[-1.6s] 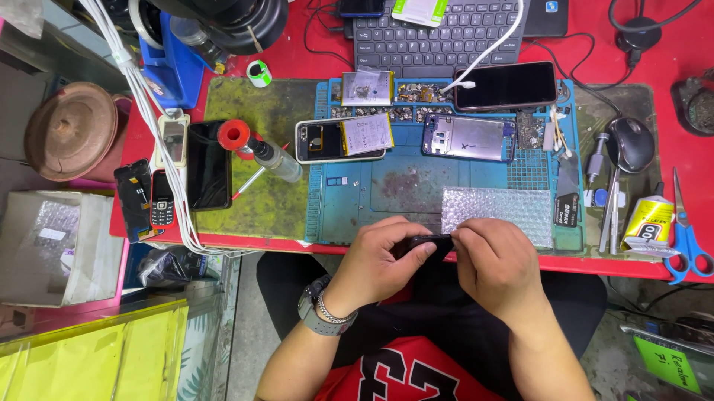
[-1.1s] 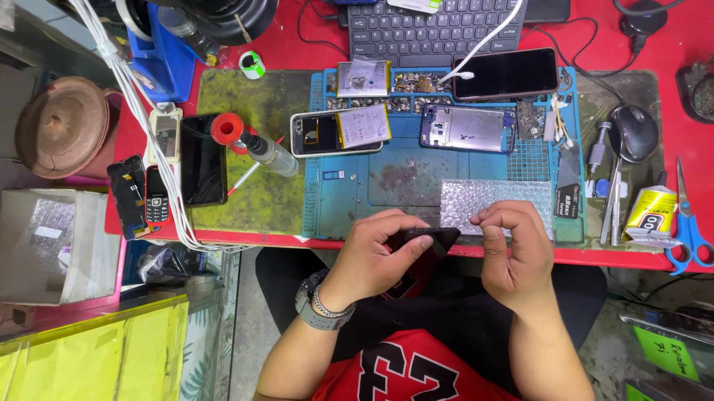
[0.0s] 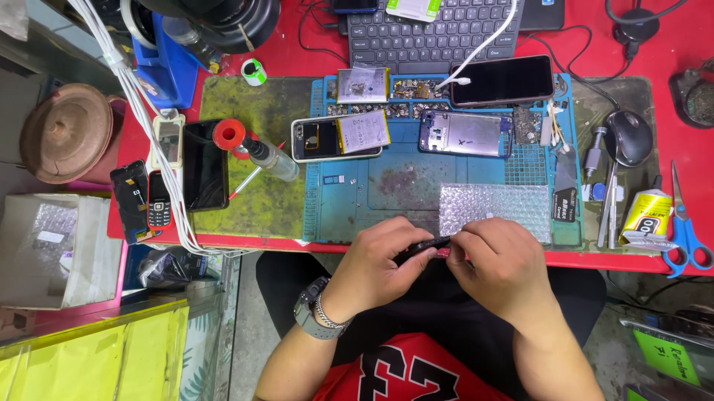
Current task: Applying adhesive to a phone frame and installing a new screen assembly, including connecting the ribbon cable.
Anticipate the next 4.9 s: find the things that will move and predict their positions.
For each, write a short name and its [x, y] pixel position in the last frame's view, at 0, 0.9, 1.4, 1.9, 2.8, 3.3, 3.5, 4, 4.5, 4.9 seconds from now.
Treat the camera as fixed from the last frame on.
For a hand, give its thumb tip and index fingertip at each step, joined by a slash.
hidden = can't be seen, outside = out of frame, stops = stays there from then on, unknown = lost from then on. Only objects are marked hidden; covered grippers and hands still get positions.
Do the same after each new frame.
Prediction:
phone frame with exposed circuit board: [427, 245] [425, 239] [432, 240] [429, 239] [412, 249] [410, 262] [411, 256] [430, 245] [435, 239] [434, 239]
black phone screen assembly: [424, 256] [425, 256] [430, 263] [428, 270] [413, 273] [410, 268] [411, 262] [430, 251] stops
left hand: [430, 250]/[435, 239] [426, 238]/[428, 228] [425, 243]/[428, 234] [424, 241]/[428, 231] [414, 253]/[399, 245] [425, 271]/[427, 263] [421, 264]/[421, 256] [401, 247]/[403, 234] [397, 237]/[398, 225] [396, 231]/[397, 222]
right hand: [462, 236]/[458, 246] [493, 230]/[487, 239] [491, 224]/[482, 251] [465, 248]/[451, 238] [438, 269]/[432, 261] [426, 276]/[421, 266] [435, 271]/[431, 255] [463, 262]/[463, 251] [466, 255]/[476, 245] [466, 257]/[473, 245]

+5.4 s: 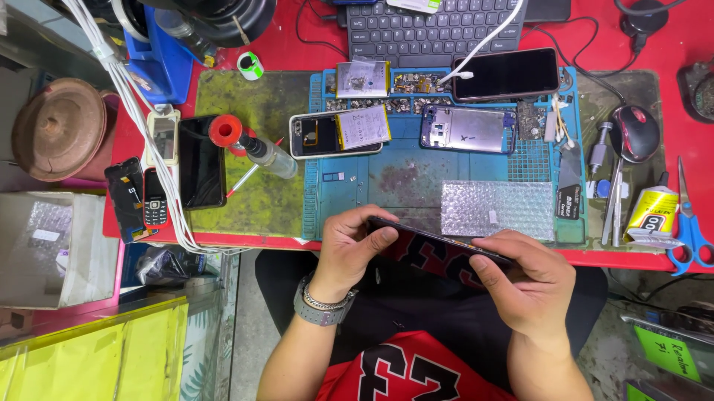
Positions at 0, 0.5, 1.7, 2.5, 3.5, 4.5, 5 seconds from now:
phone frame with exposed circuit board: [440, 238] [440, 238] [435, 216] [457, 206] [425, 232] [411, 190] [397, 194]
black phone screen assembly: [437, 255] [438, 252] [454, 243] [456, 261] [443, 283] [416, 232] hidden
left hand: [395, 230]/[398, 222] [399, 236]/[397, 228] [427, 243]/[434, 241] [458, 291]/[449, 252] [404, 227]/[413, 213] [400, 196]/[404, 184] [398, 184]/[398, 185]
right hand: [474, 257]/[479, 243] [479, 250]/[482, 240] [480, 232]/[462, 228] [461, 229]/[470, 217] [443, 252]/[449, 231] [417, 191]/[429, 184] [405, 195]/[415, 189]

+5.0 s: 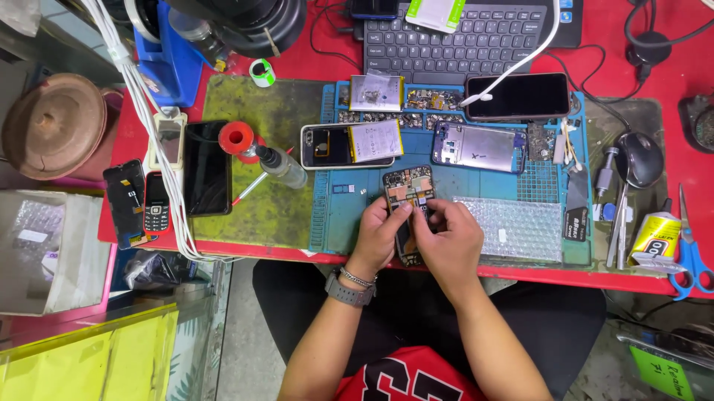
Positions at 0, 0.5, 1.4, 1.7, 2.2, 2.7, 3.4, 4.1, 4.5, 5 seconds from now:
phone frame with exposed circuit board: [411, 208] [412, 206] [413, 208] [413, 211] [413, 213] [414, 219] stops
right hand: [417, 209]/[428, 203] [422, 205]/[429, 203] [420, 215]/[432, 215] [427, 217]/[438, 205] [419, 224]/[429, 216] [434, 223]/[432, 219] [428, 229]/[431, 224] [432, 235]/[436, 233] [427, 233]/[432, 231] [428, 221]/[431, 222]

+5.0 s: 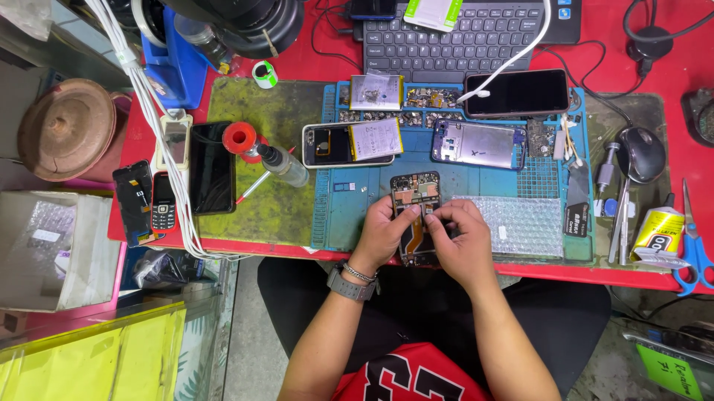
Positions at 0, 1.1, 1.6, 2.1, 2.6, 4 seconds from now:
phone frame with exposed circuit board: [416, 216] [414, 217] [413, 218] [415, 218] [416, 219] [438, 280]
black phone screen assembly: [428, 254] [427, 253] [425, 256] [426, 255] [426, 257] [438, 284]
left hand: [424, 200]/[420, 203] [426, 205]/[420, 204] [427, 205]/[423, 203] [431, 206]/[427, 202] [431, 211]/[427, 209] [442, 276]/[446, 273]
right hand: [429, 217]/[431, 219] [428, 221]/[430, 225] [427, 220]/[427, 222] [431, 219]/[430, 225] [430, 220]/[433, 228] [440, 285]/[453, 273]

